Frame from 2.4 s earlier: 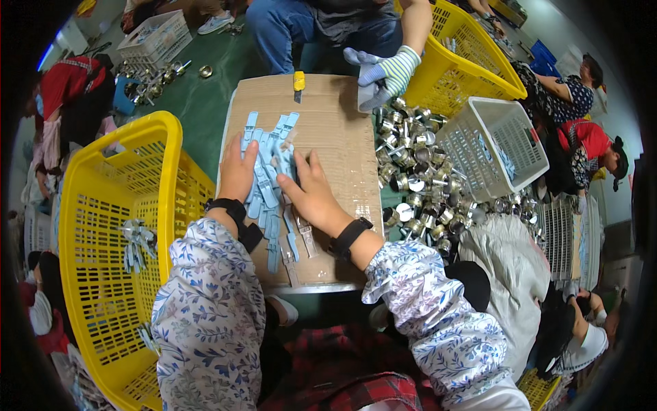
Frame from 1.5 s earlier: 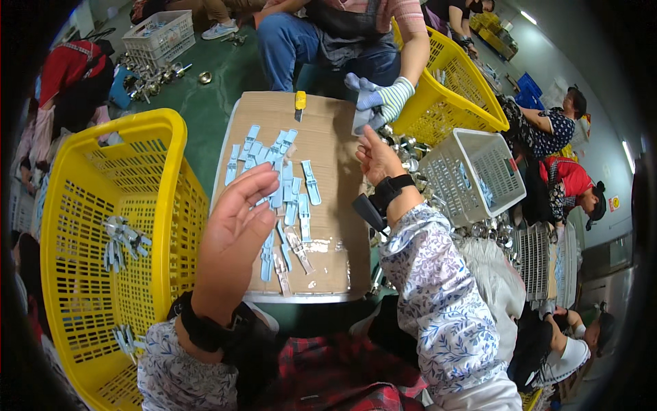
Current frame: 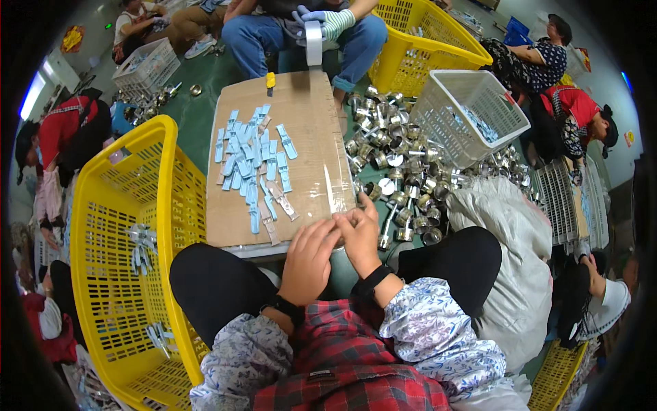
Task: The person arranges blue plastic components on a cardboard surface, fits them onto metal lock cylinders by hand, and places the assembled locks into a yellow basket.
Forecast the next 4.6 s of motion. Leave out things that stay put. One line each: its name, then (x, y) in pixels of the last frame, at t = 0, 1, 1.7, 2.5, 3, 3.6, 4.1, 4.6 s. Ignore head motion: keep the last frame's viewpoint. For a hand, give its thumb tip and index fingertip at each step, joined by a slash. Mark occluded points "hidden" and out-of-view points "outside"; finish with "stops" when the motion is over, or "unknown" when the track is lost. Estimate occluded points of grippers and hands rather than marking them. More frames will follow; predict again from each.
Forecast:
pale pink plastic clip: (282, 200) (282, 200) (282, 200) (282, 200) hidden hidden (280, 218) (343, 203)
left hand: (325, 256)/(339, 230) (329, 250)/(337, 225) (333, 248)/(342, 223) (334, 249)/(339, 220) (340, 251)/(343, 238) (319, 262)/(322, 237) (347, 251)/(351, 236) (344, 255)/(347, 232)
right hand: (334, 216)/(339, 222) (337, 228)/(341, 231) (341, 225)/(347, 229) (360, 204)/(360, 194) (288, 210)/(276, 204) (271, 215)/(274, 211) (294, 211)/(287, 203) (358, 206)/(354, 196)

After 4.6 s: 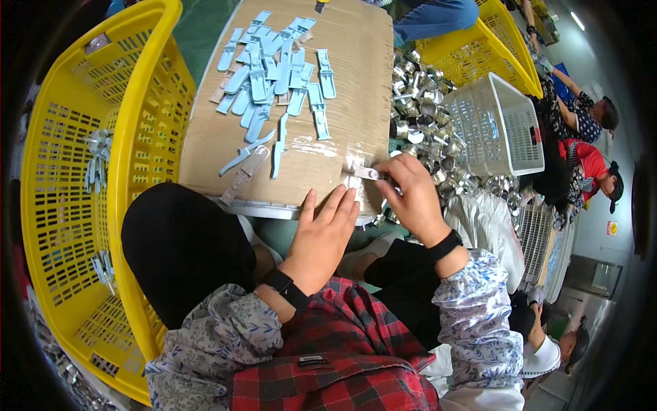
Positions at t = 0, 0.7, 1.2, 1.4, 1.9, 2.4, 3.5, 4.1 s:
pale pink plastic clip: (366, 173) (357, 177) (354, 178) (351, 175) hidden hidden (368, 181) (368, 181)
light blue plastic clip: (279, 146) (279, 146) (279, 146) (279, 146) (331, 135) (385, 126) (368, 155) (365, 156)
right hand: (382, 184)/(383, 171) (370, 185)/(371, 175) (366, 187)/(367, 175) (364, 185)/(364, 173) (263, 131)/(273, 130) (374, 139)/(387, 125) (373, 164)/(377, 155) (371, 163)/(373, 155)

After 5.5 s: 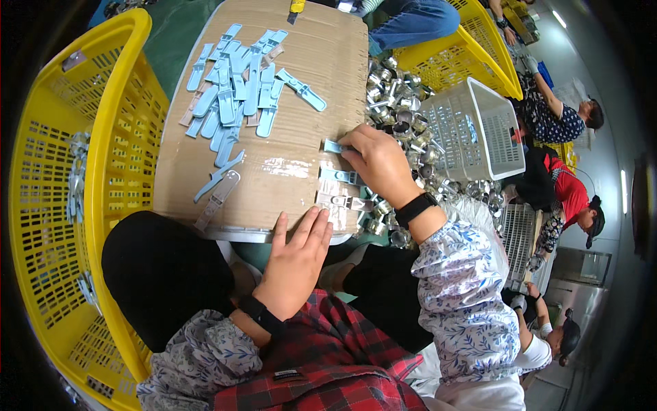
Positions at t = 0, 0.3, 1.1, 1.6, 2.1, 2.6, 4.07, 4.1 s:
light blue plastic clip: (302, 89) (302, 89) (302, 89) (313, 74) (340, 129) (336, 127) hidden hidden
light blue plastic clip: (270, 109) (270, 109) (270, 109) (270, 109) (270, 109) (270, 109) (292, 92) (301, 83)
right hand: (346, 154)/(347, 146) (345, 156)/(346, 149) (344, 149)/(341, 137) (325, 85)/(332, 78) (354, 136)/(352, 126) (350, 134)/(352, 126) (308, 108)/(308, 91) (311, 100)/(311, 84)

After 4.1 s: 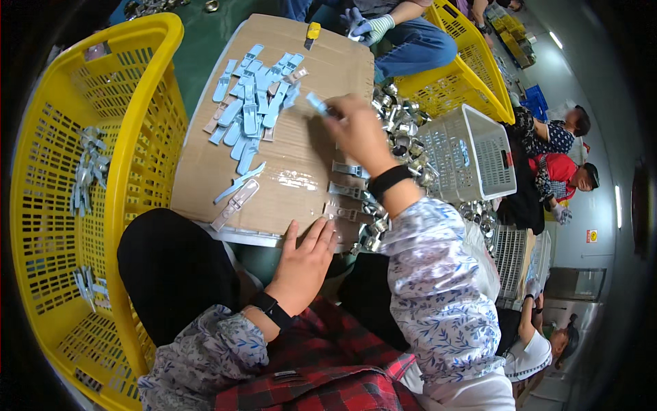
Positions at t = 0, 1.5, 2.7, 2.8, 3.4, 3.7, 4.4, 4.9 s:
light blue plastic clip: (320, 106) (350, 130) hidden hidden (359, 130) stops
light blue plastic clip: (291, 98) (291, 98) (304, 123) (312, 130) (352, 83) (359, 107) (353, 112) (350, 112)
right hand: (326, 122)/(328, 108) (360, 136)/(359, 130) (315, 125)/(309, 120) (320, 125)/(314, 117) (354, 99)/(353, 92) (367, 115)/(363, 105) (361, 116)/(358, 109) (360, 117)/(356, 110)

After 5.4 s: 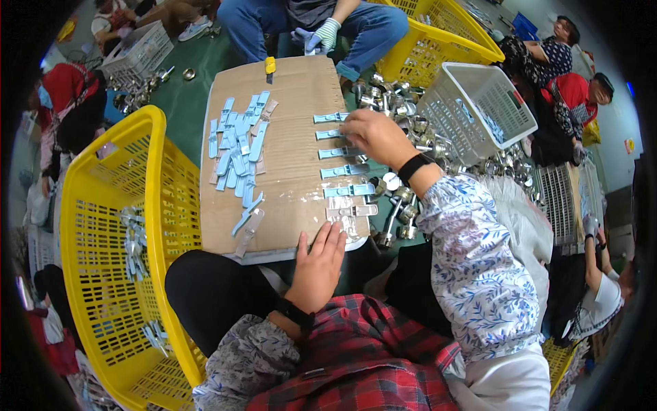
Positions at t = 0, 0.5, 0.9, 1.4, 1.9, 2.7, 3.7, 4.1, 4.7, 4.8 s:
metal lock cylinder with stem: hidden hidden hidden (388, 233) (417, 176) (335, 202) (337, 181) (341, 193) hidden hidden
left hand: (336, 272)/(342, 233) (331, 271)/(338, 232) (335, 269)/(344, 231) (337, 273)/(342, 234) (331, 268)/(339, 233) (344, 253)/(349, 231) (347, 231)/(349, 208) (345, 253)/(356, 234) (319, 241)/(325, 216) (311, 240)/(319, 213)
right hand: (351, 136)/(345, 129) (379, 152)/(375, 140) (397, 241)/(404, 251) (381, 233)/(395, 238) (407, 174)/(425, 173) (346, 220)/(340, 186) (356, 194)/(338, 163) (337, 213)/(326, 184) (313, 206)/(306, 178) (311, 202)/(305, 177)

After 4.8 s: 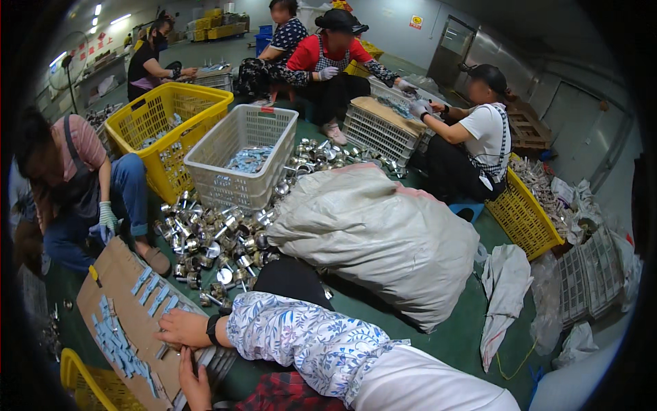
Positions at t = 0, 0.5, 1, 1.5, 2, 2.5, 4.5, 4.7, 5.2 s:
metal lock cylinder with stem: hidden hidden (174, 349) (173, 334) (170, 321) (163, 310) (145, 304) (143, 305) (147, 314)
left hand: (200, 367)/(187, 348) (201, 372)/(185, 349) (181, 366)/(155, 340) (183, 347)/(154, 326) (186, 333)/(156, 316) (174, 323)/(160, 310) (157, 322)/(137, 295) (153, 321)/(137, 295) (156, 325)/(150, 305)
right hand: (179, 344)/(158, 334) (174, 341)/(158, 335) (183, 349)/(165, 340) (185, 341)/(155, 321) (178, 332)/(161, 310) (166, 318)/(162, 301) (131, 273)/(128, 263) (137, 294)/(131, 283) (170, 318)/(155, 304)

